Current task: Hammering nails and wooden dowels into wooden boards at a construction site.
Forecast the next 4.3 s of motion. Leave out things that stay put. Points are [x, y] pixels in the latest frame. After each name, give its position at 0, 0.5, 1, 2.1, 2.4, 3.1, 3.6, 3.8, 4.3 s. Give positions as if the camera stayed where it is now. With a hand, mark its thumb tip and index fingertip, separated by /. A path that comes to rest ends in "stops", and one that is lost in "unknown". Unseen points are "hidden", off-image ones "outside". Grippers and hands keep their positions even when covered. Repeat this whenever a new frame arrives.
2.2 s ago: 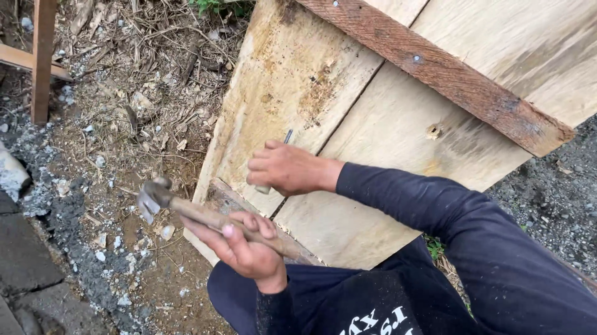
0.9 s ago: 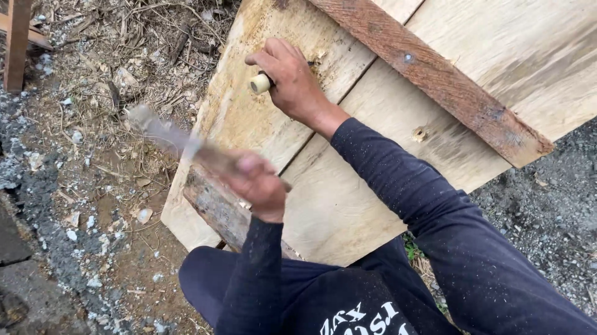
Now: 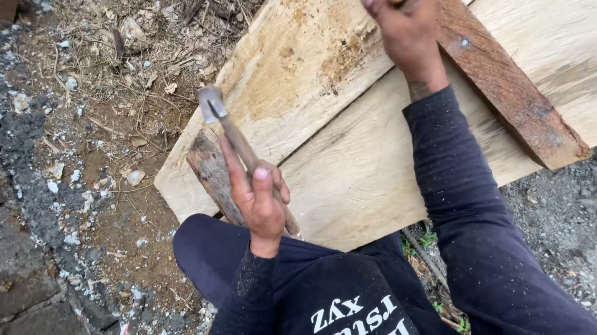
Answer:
claw hammer with wooden handle: [240, 147] [213, 172] [231, 150] outside [271, 54] [274, 105] outside [377, 0] [256, 66]
chisel with cream-capped handle: [395, 3] [359, 55] [368, 11] [346, 15] [288, 138] outside outside outside hidden
left hand: [259, 168]/[222, 138] [240, 191]/[185, 162] [250, 176]/[208, 131] [325, 75]/[299, 2] [280, 105]/[254, 43] [291, 140]/[248, 92] [356, 46]/outside [356, 63]/[357, 0] [285, 119]/[261, 64]
right hand: outside/[380, 22] [341, 48]/[347, 38] outside/[360, 12] [328, 29]/[332, 19] [298, 144]/[290, 138] outside [370, 0]/outside [366, 7]/outside [290, 140]/[288, 141]

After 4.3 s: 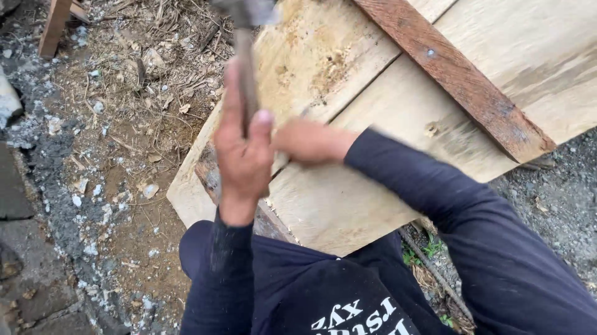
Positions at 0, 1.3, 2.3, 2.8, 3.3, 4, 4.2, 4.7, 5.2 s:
claw hammer with wooden handle: [247, 79] [327, 31] [276, 66] [359, 32] [322, 58] [213, 155] [143, 178] [281, 123] [292, 116]
chisel with cream-capped handle: hidden [368, 15] [361, 37] hidden hidden [306, 86] [309, 86] [302, 78] [329, 46]
left hand: [274, 125]/[252, 77] [340, 66]/[341, 13] [287, 118]/[254, 80] [350, 74]/[355, 16] [325, 105]/[312, 51] [233, 177]/[188, 153] [202, 187]/[118, 183] [308, 153]/[263, 126] [302, 135]/[276, 107]
right hand: [288, 149]/[286, 151] [356, 14]/[348, 18] [362, 13]/[353, 29] [362, 29]/[357, 20] [324, 93]/[313, 79] [285, 87]/[300, 79] [285, 85]/[301, 81] [290, 72]/[297, 70] [294, 74]/[299, 66]

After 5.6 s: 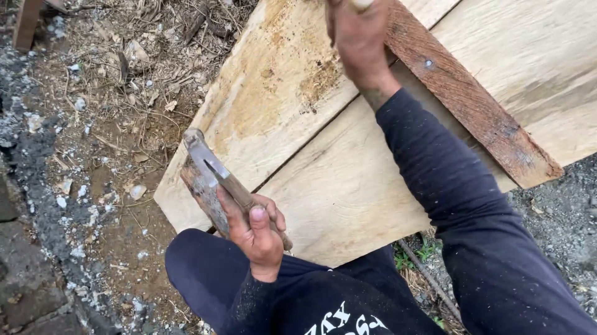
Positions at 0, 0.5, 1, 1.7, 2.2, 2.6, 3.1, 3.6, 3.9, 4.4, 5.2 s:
claw hammer with wooden handle: [238, 192] [235, 200] [225, 207] [177, 181] [280, 122] [279, 123] [241, 180] [240, 165] [204, 150] [256, 103] [222, 155]
chisel with cream-capped handle: [359, 6] [320, 97] [302, 103] [295, 78] [302, 70] [303, 70] [300, 73] [291, 60] [293, 57] [297, 58] [318, 29]
left hand: [254, 209]/[216, 183] [251, 219]/[219, 194] [239, 224]/[208, 199] [218, 202]/[156, 189] [296, 148]/[266, 120] [294, 143]/[266, 113] [257, 193]/[227, 169] [252, 179]/[221, 152] [226, 169]/[181, 143] [278, 121]/[251, 86] [230, 171]/[206, 143]
right hand: outside/[331, 18] [333, 83]/[331, 49] [286, 95]/[290, 82] [277, 66]/[295, 74] [282, 62]/[304, 71] [281, 56]/[302, 66] [272, 56]/[286, 60] [257, 58]/[278, 60] [263, 49]/[283, 56] [273, 47]/[286, 47] [302, 35]/[312, 25]

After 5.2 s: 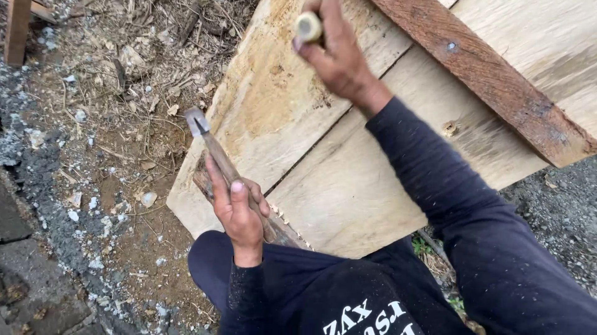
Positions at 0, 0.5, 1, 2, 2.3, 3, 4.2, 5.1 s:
claw hammer with wooden handle: [225, 166] [256, 88] [296, 60] [161, 157] [192, 155] [293, 82] [205, 182] [287, 112]
chisel with cream-capped handle: [312, 31] hidden hidden [291, 112] [289, 64] hidden [277, 144] [307, 74]
left hand: [234, 181]/[208, 154] [278, 131]/[235, 83] [309, 82]/[287, 29] [193, 178]/[141, 153] [212, 174]/[165, 149] [278, 122]/[241, 89] [219, 190]/[181, 173] [296, 141]/[271, 111]
right hand: [296, 39]/[304, 28] [321, 21]/[330, 36] unknown

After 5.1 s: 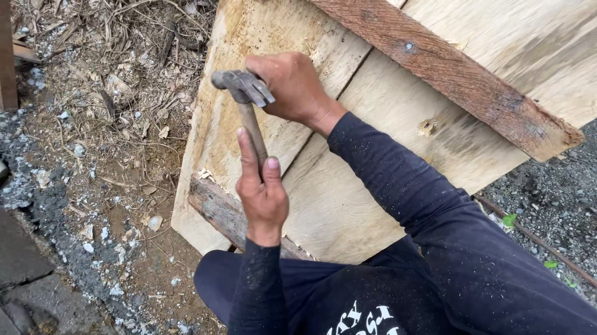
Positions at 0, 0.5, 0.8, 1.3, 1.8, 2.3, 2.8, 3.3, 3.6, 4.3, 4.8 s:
claw hammer with wooden handle: [254, 133] [235, 153] [187, 207] [201, 162] [288, 75] [279, 106] [181, 208] [211, 157] [278, 72] [184, 196] [179, 204]
chisel with cream-capped handle: [268, 91] [280, 47] [229, 161] [315, 38] [316, 30] [320, 49] [303, 13] [310, 27] [290, 79] [254, 173] [265, 83]
left hand: [269, 161]/[236, 136] [253, 162]/[208, 135] [203, 220]/[161, 201] [216, 189]/[169, 157] [288, 110]/[253, 70] [290, 151]/[252, 117] [207, 237]/[155, 203] [245, 190]/[167, 172] [291, 122]/[257, 70] [213, 214]/[166, 188] [213, 227]/[154, 199]
right hand: [240, 77]/[255, 84] [244, 50]/[275, 56] [206, 151]/[223, 151] [301, 23]/[311, 43] [295, 33]/[290, 32] [292, 61]/[301, 53] [282, 20]/[286, 20] [293, 35]/[297, 37] [298, 43]/[294, 32] [230, 174]/[257, 159] [235, 74]/[259, 83]

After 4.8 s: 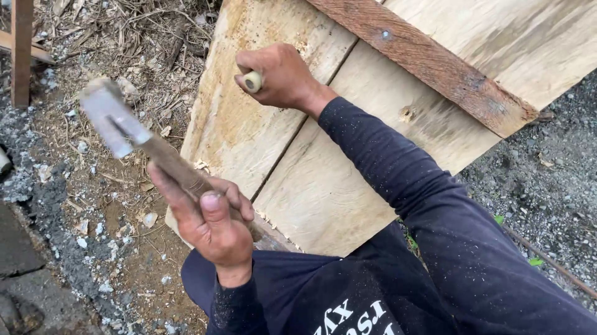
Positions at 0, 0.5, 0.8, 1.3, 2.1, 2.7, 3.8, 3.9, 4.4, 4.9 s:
claw hammer with wooden handle: [179, 169] [198, 130] [207, 126] [174, 187] [203, 139] [163, 196] [216, 126] [212, 178] [202, 186] [261, 94]
chisel with cream-capped handle: [259, 79] [255, 60] [290, 44] [267, 77] [262, 66] [245, 141] [297, 30] [286, 58] [272, 79] hidden
left hand: [209, 190]/[156, 166] [235, 135]/[199, 104] [226, 148]/[189, 120] [188, 201]/[154, 187] [237, 149]/[195, 130] [184, 206]/[151, 197] [247, 151]/[209, 121] [233, 188]/[191, 162] [224, 211]/[180, 185] [267, 138]/[242, 105]
right hand: [233, 70]/[254, 78] [229, 53]/[249, 60] [251, 36]/[273, 53] [247, 76]/[256, 79] [252, 53]/[258, 57] [240, 142]/[233, 139] [258, 28]/[282, 41] [247, 66]/[268, 74] [256, 58]/[268, 72] [257, 42]/[272, 55]

